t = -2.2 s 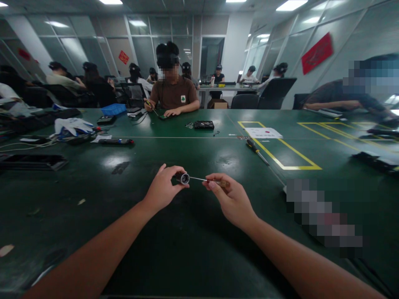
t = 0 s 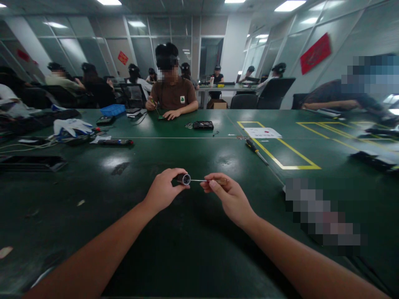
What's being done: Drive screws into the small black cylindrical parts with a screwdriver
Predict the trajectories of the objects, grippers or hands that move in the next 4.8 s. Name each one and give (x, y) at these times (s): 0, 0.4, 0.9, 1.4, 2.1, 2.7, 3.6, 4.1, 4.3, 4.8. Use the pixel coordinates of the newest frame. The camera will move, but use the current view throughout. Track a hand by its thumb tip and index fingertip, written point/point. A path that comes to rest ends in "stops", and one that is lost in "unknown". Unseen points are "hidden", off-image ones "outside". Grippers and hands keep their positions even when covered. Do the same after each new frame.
right hand: (209, 181)/(205, 179) (207, 186)/(202, 181) (205, 187)/(200, 181) (211, 178)/(206, 176) (206, 187)/(201, 182) (203, 188)/(197, 183) (202, 189)/(198, 186) (202, 189)/(202, 186) (208, 183)/(201, 178) (211, 174)/(206, 175)

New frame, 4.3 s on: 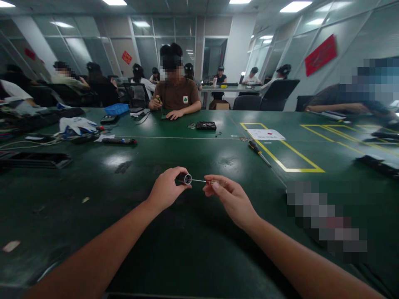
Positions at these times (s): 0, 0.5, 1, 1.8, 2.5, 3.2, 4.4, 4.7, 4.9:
right hand: (211, 183)/(205, 178) (215, 175)/(209, 176) (216, 175)/(211, 175) (212, 181)/(207, 176) (214, 177)/(211, 176) (214, 179)/(211, 176) stops

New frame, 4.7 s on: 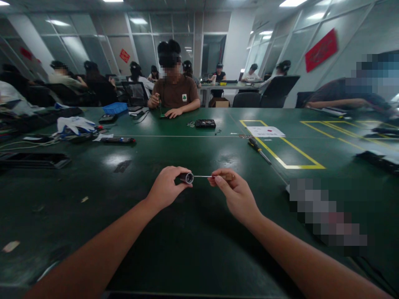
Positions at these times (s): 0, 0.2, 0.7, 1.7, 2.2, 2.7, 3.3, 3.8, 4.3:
small screwdriver with amber handle: (212, 177) (211, 179) (212, 178) (212, 181) (208, 186) (208, 187) (208, 188) stops
right hand: (214, 177)/(213, 174) (213, 179)/(211, 176) (215, 179)/(212, 177) (212, 184)/(208, 181) (209, 188)/(204, 184) (209, 190)/(204, 185) (208, 191)/(202, 187) (207, 192)/(200, 188) (206, 194)/(199, 189)

